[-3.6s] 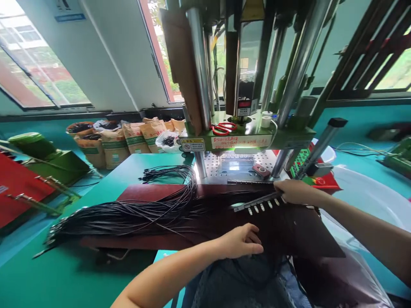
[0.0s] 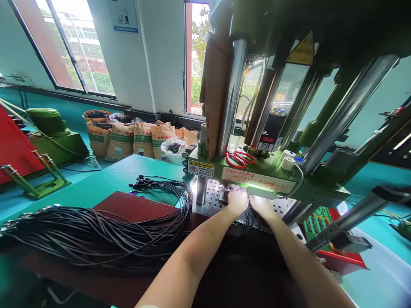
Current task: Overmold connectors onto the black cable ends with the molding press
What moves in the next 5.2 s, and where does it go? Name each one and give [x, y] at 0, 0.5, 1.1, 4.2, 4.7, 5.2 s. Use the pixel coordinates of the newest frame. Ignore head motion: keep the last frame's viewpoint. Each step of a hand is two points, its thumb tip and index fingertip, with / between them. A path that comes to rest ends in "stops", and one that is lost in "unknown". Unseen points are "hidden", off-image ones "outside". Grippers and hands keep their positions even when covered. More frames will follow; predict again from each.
bunch of black cables: [248, 217] [246, 219] [247, 217] [247, 229] stops
right hand: [247, 194]/[247, 192] [247, 196]/[244, 195] [247, 197]/[245, 196] outside outside outside

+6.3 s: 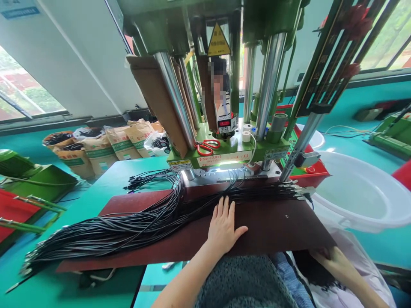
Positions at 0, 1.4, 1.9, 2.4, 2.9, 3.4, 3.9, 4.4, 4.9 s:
bunch of black cables: hidden [246, 206] [279, 235] [308, 220] [314, 231] [312, 227] [293, 223] [307, 253] [284, 249]
left hand: [246, 227]/[235, 201] [237, 210]/[238, 214] [251, 237]/[243, 249] [256, 205]/[256, 200] [251, 193]/[250, 196] [256, 197]/[256, 200] [276, 230]/[274, 241] [315, 281]/[309, 281] [288, 234]/[294, 253]
right hand: [312, 246]/[307, 237] [293, 254]/[282, 239] [290, 237]/[277, 204] [294, 205]/[284, 203] [293, 215]/[286, 214] [292, 212]/[285, 207] [304, 207]/[291, 199] [298, 234]/[281, 229] [274, 212]/[258, 209]

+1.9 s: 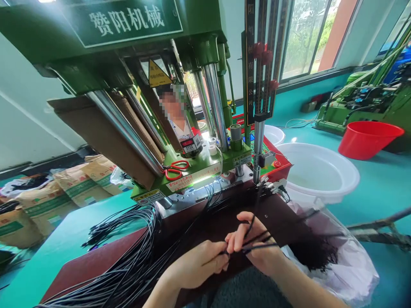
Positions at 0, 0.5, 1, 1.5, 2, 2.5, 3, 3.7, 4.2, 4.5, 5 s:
metal connector jig bar: [211, 196] [211, 196] [211, 196] [211, 196] [211, 196] [211, 196] [211, 196] [221, 189] [242, 205] [250, 205] [243, 201]
bunch of black cables: [252, 243] [277, 216] [285, 224] [283, 221] [265, 224] [280, 250] [265, 253] [226, 243] [239, 241] [248, 240] [247, 238]
left hand: [230, 254]/[226, 270] [235, 215]/[235, 209] [229, 204]/[229, 206] [233, 207]/[233, 210] [253, 237]/[254, 248] [291, 277]/[290, 278] [264, 236]/[274, 253] [228, 224]/[233, 232] [244, 221]/[242, 226] [259, 221]/[254, 224] [253, 220]/[251, 227]
right hand: [256, 244]/[242, 213] [263, 205]/[256, 206] [266, 214]/[260, 216] [265, 211]/[258, 208] [270, 205]/[259, 201] [269, 234]/[255, 234] [247, 219]/[234, 220] [238, 187]/[231, 187] [257, 223]/[250, 213] [262, 212]/[254, 207] [258, 218]/[252, 210]

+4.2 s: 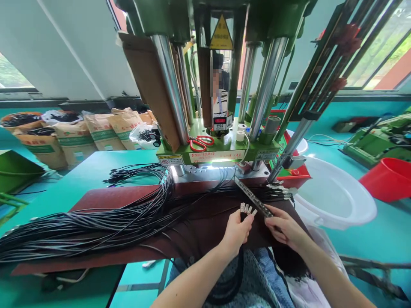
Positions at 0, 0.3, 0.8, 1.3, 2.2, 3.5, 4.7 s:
metal connector jig bar: [253, 198] [262, 200] [255, 194] [256, 195] [257, 198] [248, 201] [247, 205]
bunch of black cables: [244, 226] [253, 229] [252, 227] [249, 226] [242, 229] [240, 235] [240, 235]
left hand: [256, 211]/[250, 215] [270, 216]/[261, 218] [263, 214]/[258, 219] [263, 212]/[255, 216] [246, 201]/[242, 206] [243, 201]/[238, 208] [238, 203]/[238, 212]
right hand: [265, 218]/[258, 207] [273, 210]/[264, 203] [268, 214]/[261, 205] [270, 214]/[263, 205] [270, 213]/[264, 206] [265, 218]/[261, 210] [265, 219]/[259, 212]

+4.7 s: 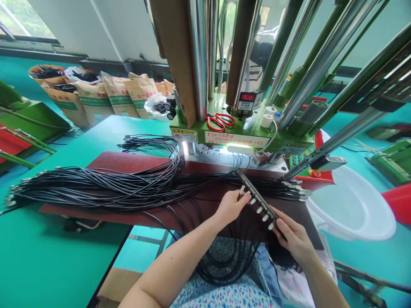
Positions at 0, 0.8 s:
left hand: [250, 195]/[248, 204] [244, 187]/[238, 200]

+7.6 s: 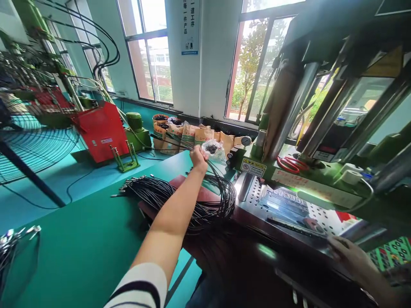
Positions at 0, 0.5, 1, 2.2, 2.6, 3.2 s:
metal connector jig bar: [302, 288] [302, 288] [311, 298] hidden hidden hidden
bunch of black cables: [216, 175] [220, 185] stops
bunch of black cables: hidden hidden outside [295, 223] [294, 227] [290, 226]
left hand: [200, 145]/[204, 150] [214, 174]/[212, 176] outside/[268, 302] [304, 217]/[309, 225] [298, 218]/[300, 226] [277, 202]/[276, 198]
right hand: [326, 239]/[326, 239] [329, 257]/[324, 251] outside unknown

